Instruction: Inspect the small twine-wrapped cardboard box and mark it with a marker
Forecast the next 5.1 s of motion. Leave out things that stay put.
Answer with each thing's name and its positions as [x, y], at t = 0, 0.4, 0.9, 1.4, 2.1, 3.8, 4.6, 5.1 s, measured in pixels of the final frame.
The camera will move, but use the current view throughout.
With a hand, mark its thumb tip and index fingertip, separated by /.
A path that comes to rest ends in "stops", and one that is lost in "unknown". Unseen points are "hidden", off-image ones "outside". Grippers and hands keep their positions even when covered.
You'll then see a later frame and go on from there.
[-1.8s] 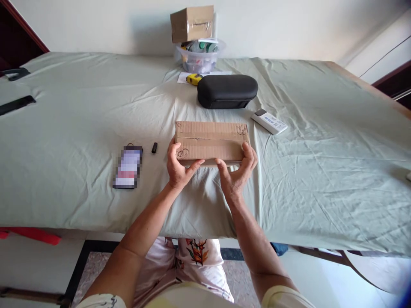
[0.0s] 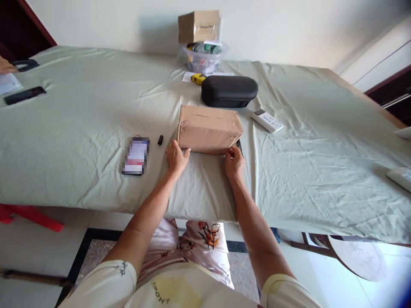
brown cardboard box with marker scribbles: [209, 130] [214, 127] [213, 129] [213, 127] [212, 126] [213, 128] [206, 132] [209, 112]
left hand: [189, 148]/[179, 144] [197, 147]/[177, 133] [205, 149]/[177, 131] [200, 148]/[176, 129] [181, 141]/[179, 134] [203, 149]/[182, 131] [183, 139]/[169, 125] [195, 150]/[188, 129]
right hand: [227, 155]/[226, 147] [226, 151]/[239, 139] [212, 151]/[235, 136] [215, 151]/[236, 136] [240, 147]/[236, 142] [210, 152]/[235, 135] unknown

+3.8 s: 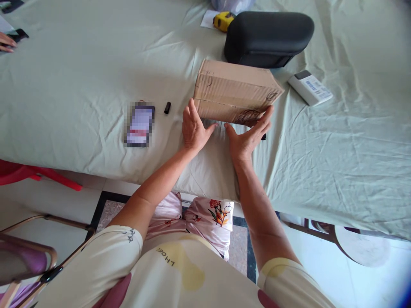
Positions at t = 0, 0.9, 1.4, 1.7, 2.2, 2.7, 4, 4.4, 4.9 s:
brown cardboard box with marker scribbles: [236, 92] [225, 97] [236, 64] [240, 63] [238, 64] [238, 66] [246, 85] [222, 88] [221, 98]
left hand: [218, 121]/[196, 95] [195, 107]/[179, 87] [209, 120]/[203, 92] [217, 126]/[205, 94] [215, 122]/[199, 94] [213, 120]/[198, 95] [205, 118]/[197, 91] [192, 109]/[184, 100] [189, 103]/[185, 107]

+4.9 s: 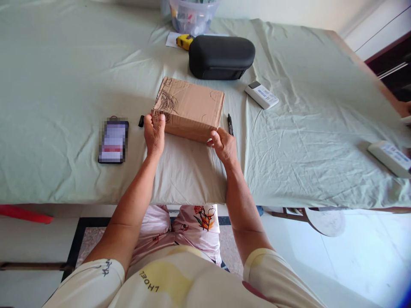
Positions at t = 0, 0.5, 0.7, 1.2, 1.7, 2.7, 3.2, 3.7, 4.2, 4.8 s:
brown cardboard box with marker scribbles: [189, 109] [194, 106] [194, 106] [191, 100] [186, 97] [181, 93] [194, 99] [193, 97] [194, 100] [189, 97]
left hand: [160, 116]/[158, 119] [164, 118]/[158, 112] [163, 117]/[158, 110] [168, 118]/[165, 119] [197, 136]/[177, 114] [191, 131]/[162, 111] [191, 136]/[174, 110] [186, 129]/[175, 110] [179, 126]/[180, 114] [166, 117]/[180, 113]
right hand: [209, 130]/[211, 141] [222, 126]/[215, 125] [222, 126]/[226, 112] [221, 126]/[221, 118] [199, 138]/[216, 128] [202, 136]/[208, 131] [194, 143]/[191, 141] [208, 132]/[207, 132] [224, 125]/[222, 125] [221, 125]/[219, 125]

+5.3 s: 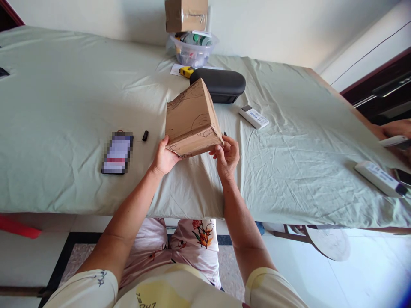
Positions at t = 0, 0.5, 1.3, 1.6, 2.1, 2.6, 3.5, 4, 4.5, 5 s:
left hand: [167, 132]/[182, 130] [168, 132]/[185, 131] [167, 130]/[183, 132] [180, 140]/[180, 128] [194, 151]/[176, 125] [191, 147]/[170, 122] [177, 141]/[172, 123] [181, 141]/[171, 125] [175, 137]/[175, 128] [170, 137]/[174, 128]
right hand: [217, 145]/[219, 137] [195, 153]/[202, 141] unknown

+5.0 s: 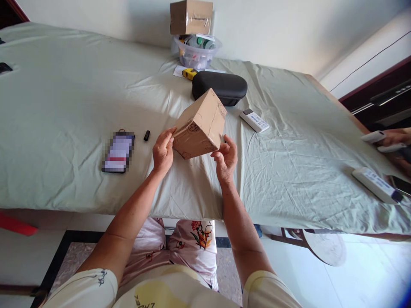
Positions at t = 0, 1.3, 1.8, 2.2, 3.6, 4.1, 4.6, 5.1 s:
left hand: [172, 138]/[176, 129] [193, 150]/[178, 138] [191, 150]/[188, 136] [195, 154]/[192, 141] [176, 143]/[169, 132] [180, 142]/[166, 131] [184, 144]/[161, 125] [166, 137]/[163, 133]
right hand: [215, 151]/[222, 135] [197, 156]/[207, 144] [194, 158]/[197, 148] [198, 155]/[194, 148] [217, 145]/[218, 145] [205, 150]/[216, 144] [206, 149]/[216, 142] [227, 146]/[228, 144]

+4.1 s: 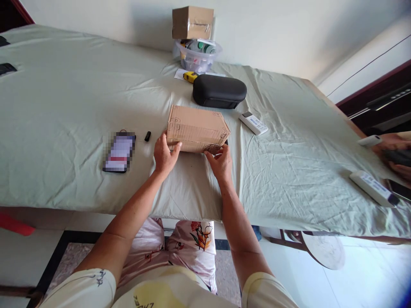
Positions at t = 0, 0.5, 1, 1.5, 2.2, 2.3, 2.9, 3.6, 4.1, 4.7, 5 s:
brown cardboard box with marker scribbles: [197, 130] [196, 129] [198, 130] [197, 128] [196, 127] [195, 126] [194, 126] [193, 123] [193, 120] [189, 119] [191, 116]
left hand: [181, 143]/[167, 132] [184, 145]/[162, 126] [167, 137]/[164, 134] [171, 136]/[167, 135] [170, 143]/[166, 138] [170, 141]/[165, 136] [169, 137]/[161, 132] [170, 134]/[158, 127] [176, 136]/[159, 124] [183, 140]/[146, 118] [187, 142]/[157, 121]
right hand: [205, 152]/[216, 145] [206, 150]/[216, 144] [226, 147]/[228, 145] [215, 146]/[217, 143] [211, 150]/[214, 153] [211, 149]/[214, 151] [208, 149]/[213, 153] [209, 147]/[212, 156] [208, 147]/[211, 156] [199, 151]/[199, 157] [199, 152]/[197, 158]

